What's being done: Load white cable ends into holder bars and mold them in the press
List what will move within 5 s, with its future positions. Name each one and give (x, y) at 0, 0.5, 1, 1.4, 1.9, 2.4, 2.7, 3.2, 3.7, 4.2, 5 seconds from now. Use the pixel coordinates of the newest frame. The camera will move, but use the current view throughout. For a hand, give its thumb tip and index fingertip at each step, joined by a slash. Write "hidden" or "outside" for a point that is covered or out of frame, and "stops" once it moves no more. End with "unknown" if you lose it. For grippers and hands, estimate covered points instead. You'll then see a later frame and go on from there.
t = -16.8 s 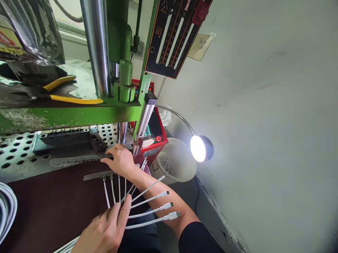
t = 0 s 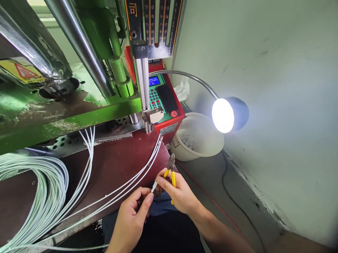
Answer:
yellow-handled cutters: (171, 171) (158, 176) (153, 189) (146, 195) (145, 195) (146, 194) (148, 197) (144, 192) stops
single white cable with molded plug: (155, 186) (147, 193) (132, 194) (126, 191) (126, 191) (126, 190) (127, 186) (128, 186) (129, 184) (128, 182) (127, 182)
left hand: (154, 195)/(156, 199) (145, 207)/(152, 211) (131, 206)/(139, 213) (125, 207)/(134, 202) (125, 203)/(133, 192) (126, 202)/(133, 189) (123, 197)/(128, 198) (126, 198)/(123, 219) (126, 198)/(135, 197) (126, 195)/(135, 192) (124, 195)/(134, 189)
right hand: (157, 179)/(157, 186) (147, 183)/(151, 195) (146, 202)/(149, 196) (146, 202)/(142, 184) (146, 199)/(142, 178) (145, 200)/(141, 186) (146, 209)/(140, 186) (152, 191)/(142, 171) (149, 192)/(142, 174) (148, 190)/(142, 172) (137, 199)/(137, 194)

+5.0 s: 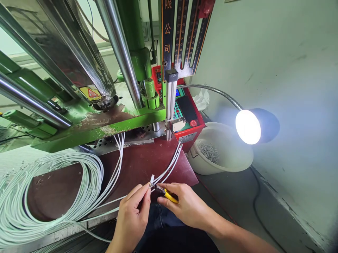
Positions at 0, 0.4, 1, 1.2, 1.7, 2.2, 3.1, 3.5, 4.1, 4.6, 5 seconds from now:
yellow-handled cutters: (165, 193) (165, 190) (165, 188) (164, 188) (164, 188) (164, 187) (164, 186) (162, 186) (158, 187) (157, 185) (163, 199)
single white cable with molded plug: (152, 181) (154, 181) (152, 181) (151, 180) (151, 180) (150, 179) (152, 182) (151, 180) (143, 177) (141, 174) (140, 172)
left hand: (149, 192)/(157, 188) (151, 192)/(158, 189) (150, 193)/(154, 187) (148, 191)/(151, 184) (151, 190)/(156, 184) (149, 188)/(152, 185) (152, 188)/(153, 200) (150, 188)/(156, 187) (146, 189)/(149, 189) (143, 188)/(146, 178) (140, 180)/(145, 180)
right hand: (159, 200)/(158, 195) (166, 193)/(163, 174) (159, 195)/(158, 179) (162, 193)/(160, 172) (160, 193)/(159, 179) (162, 191)/(161, 172) (162, 191)/(159, 174) (157, 192)/(155, 182) (160, 190)/(156, 170) (158, 187)/(155, 171) (154, 208)/(148, 195)

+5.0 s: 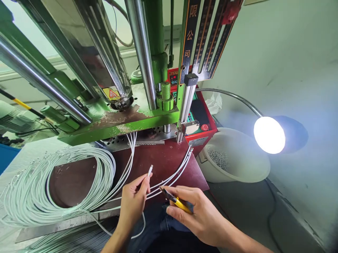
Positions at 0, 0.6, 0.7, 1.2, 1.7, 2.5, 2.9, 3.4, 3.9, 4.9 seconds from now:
yellow-handled cutters: (173, 199) (168, 182) (168, 183) (171, 185) (168, 186) (168, 193) (168, 194) (167, 194) (163, 196) (161, 193)
single white cable with molded plug: (150, 171) (157, 180) (157, 180) (158, 182) (157, 185) (156, 187) (155, 188) (154, 185) (150, 184) (146, 186)
left hand: (150, 179)/(154, 179) (157, 184)/(163, 189) (157, 184)/(164, 191) (156, 187)/(160, 195) (156, 191)/(162, 199) (151, 193)/(155, 190) (150, 195)/(154, 190) (146, 194)/(150, 189) (143, 190)/(145, 185) (149, 197)/(153, 182)
right hand: (165, 206)/(158, 194) (175, 182)/(165, 169) (176, 182)/(164, 170) (173, 187)/(167, 173) (175, 187)/(165, 175) (167, 200)/(164, 189) (167, 201)/(167, 199) (167, 197)/(163, 181) (155, 205)/(162, 219) (167, 192)/(159, 171)

